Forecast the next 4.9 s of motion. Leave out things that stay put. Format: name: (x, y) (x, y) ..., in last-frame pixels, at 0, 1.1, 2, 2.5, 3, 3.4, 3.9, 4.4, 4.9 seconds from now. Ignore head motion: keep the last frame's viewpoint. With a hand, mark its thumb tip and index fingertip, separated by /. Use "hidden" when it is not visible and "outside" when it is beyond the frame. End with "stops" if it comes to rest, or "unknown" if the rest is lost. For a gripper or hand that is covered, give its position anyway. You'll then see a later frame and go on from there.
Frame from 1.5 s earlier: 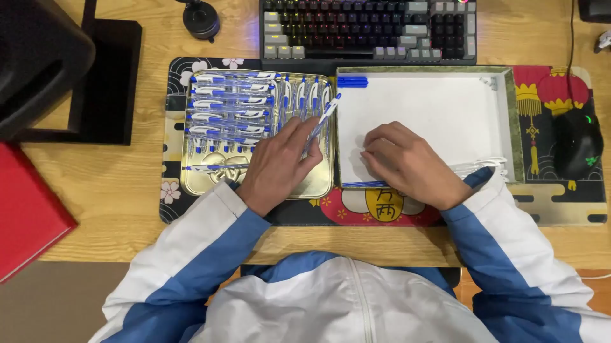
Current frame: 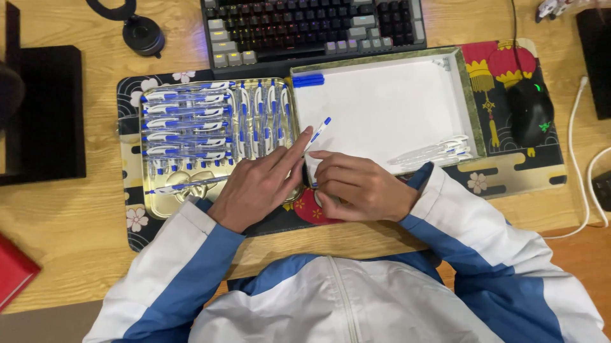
clear pen barrel with white clip: (313, 139) (319, 146) (315, 140) (318, 144) (327, 160) (307, 142) stops
left hand: (299, 162)/(314, 132) (304, 168)/(320, 138) (303, 165)/(317, 135) (306, 169)/(319, 135) (302, 169)/(328, 148) (297, 162)/(308, 139) stops
right hand: (313, 192)/(324, 196) (325, 186)/(334, 196) (308, 192)/(326, 197) (338, 167)/(346, 194) (347, 143)/(372, 182) (360, 130)/(367, 166) (326, 183)/(340, 195) (317, 183)/(333, 195) (309, 187)/(326, 196)

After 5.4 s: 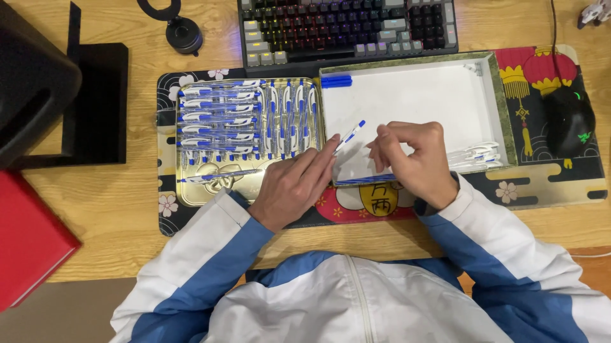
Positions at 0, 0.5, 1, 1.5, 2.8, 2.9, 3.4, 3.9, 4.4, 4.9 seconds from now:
clear pen barrel with white clip: (343, 143) (342, 144) (337, 141) (337, 139) (329, 136) (320, 130) (305, 117) (312, 123) (316, 129) (317, 129)
blue pen plunger: (362, 124) (365, 126) (356, 121) (349, 119) (362, 121) (356, 111) (364, 90) (344, 96) (341, 91) (343, 86)
thin blue ink refill: hidden hidden hidden hidden hidden hidden (335, 98) (338, 105) (342, 113) (344, 114)
left hand: (334, 161)/(341, 137) (333, 160)/(342, 140) (331, 157)/(337, 135) (329, 159)/(335, 135) (320, 149)/(324, 133) (310, 144)/(314, 127) (292, 132)/(300, 119) (302, 136)/(308, 121) (306, 139)/(311, 129) (306, 141)/(311, 132)
right hand: (379, 125)/(385, 169) (372, 122)/(379, 165) (346, 195)/(368, 199) (333, 198)/(357, 203) (363, 108)/(377, 134) (366, 99)/(369, 106) (372, 92)/(372, 84) (353, 121)/(352, 119) (355, 120)/(349, 115) (362, 115)/(354, 107)

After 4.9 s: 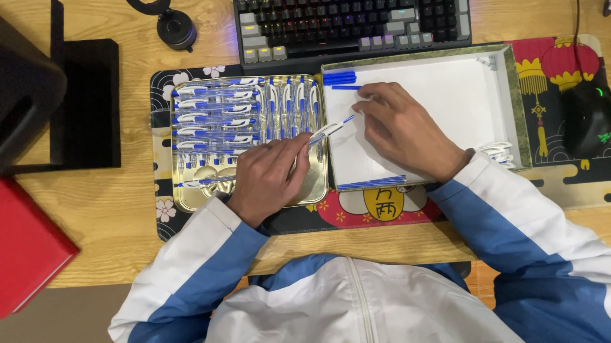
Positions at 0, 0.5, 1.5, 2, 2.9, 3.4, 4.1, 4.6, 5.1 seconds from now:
clear pen barrel with white clip: (319, 135) (319, 137) (320, 138) (321, 137) (312, 129) (308, 122) (323, 135) (330, 139) (335, 143)
thin blue ink refill: (347, 119) (348, 123) (348, 125) (348, 125) (354, 127) (368, 148) (366, 180) stops
left hand: (306, 147)/(312, 138) (306, 148)/(312, 139) (308, 149)/(312, 140) (309, 149)/(313, 141) (290, 139)/(307, 123) (294, 129)/(299, 116) (307, 143)/(319, 130) (314, 146)/(326, 134) (315, 152)/(329, 140)
right hand: (366, 118)/(358, 108) (369, 118)/(359, 102) (348, 139)/(338, 110) (346, 140)/(334, 108) (386, 131)/(376, 124) (404, 145)/(396, 137) (367, 186)/(360, 182) (365, 186)/(356, 180) (363, 175)/(354, 165)

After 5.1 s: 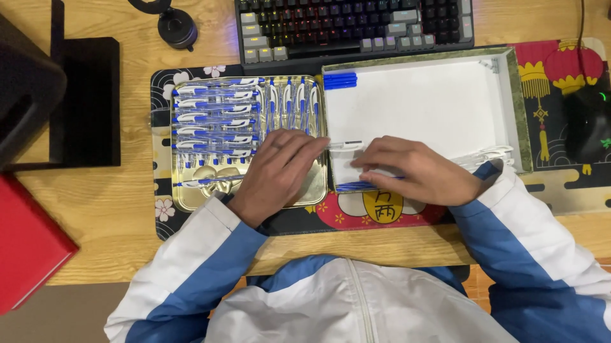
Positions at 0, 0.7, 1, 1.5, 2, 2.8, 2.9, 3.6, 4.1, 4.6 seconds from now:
clear pen barrel with white clip: (334, 146) (340, 160) (342, 160) (338, 158) (343, 155) (342, 156) (342, 155) (340, 152) stops
small metal spring: hidden hidden hidden (362, 156) (481, 70) hidden hidden (473, 70) (460, 71) hidden
left hand: (314, 154)/(328, 142) (323, 163)/(336, 159) (325, 163)/(339, 160) (323, 161)/(339, 155) (320, 157)/(336, 148) (318, 160)/(337, 149) (318, 160)/(336, 149) (315, 158)/(334, 146) stops
right hand: (362, 178)/(353, 168) (364, 168)/(359, 162) (366, 167)/(362, 161) (371, 160)/(368, 156) (490, 78)/(495, 76) (503, 66)/(517, 74) (509, 65)/(519, 78) (482, 73)/(498, 71) (466, 74)/(468, 74) (493, 58)/(498, 59)

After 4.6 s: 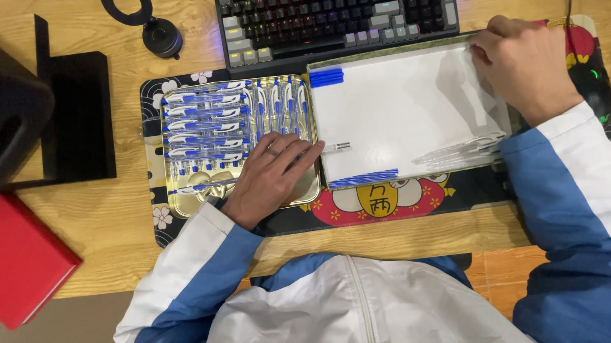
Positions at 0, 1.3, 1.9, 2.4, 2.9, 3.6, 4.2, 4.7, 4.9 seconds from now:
small metal spring: hidden (438, 121) (439, 131) (440, 139) (438, 142) (430, 142) (422, 142) (425, 142) (427, 142)
right hand: (478, 43)/(483, 44) (475, 62)/(487, 64) (427, 151)/(425, 139) (437, 149)/(426, 149) (427, 157)/(432, 145) (430, 144)/(434, 143) (423, 146)/(430, 145) (432, 153)/(426, 142) (430, 151)/(426, 143)

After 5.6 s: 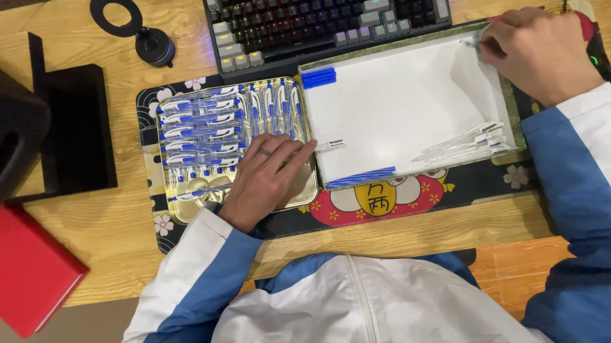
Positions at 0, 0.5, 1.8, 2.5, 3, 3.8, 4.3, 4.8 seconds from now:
clear pen barrel with white clip: (320, 147) (322, 147) (336, 157) (452, 135) (462, 138) hidden hidden hidden
left hand: (297, 155)/(311, 142) (299, 154)/(313, 142) (322, 177)/(330, 151) (310, 168)/(323, 147) (293, 160)/(306, 143) (265, 143)/(271, 125) (259, 137)/(258, 122) (265, 140)/(257, 123)
right hand: (490, 35)/(499, 41) (484, 28)/(499, 37) (364, 159)/(353, 152) (467, 144)/(464, 127) (474, 143)/(470, 131) (377, 128)/(383, 125) (349, 146)/(365, 154) (350, 146)/(365, 154)

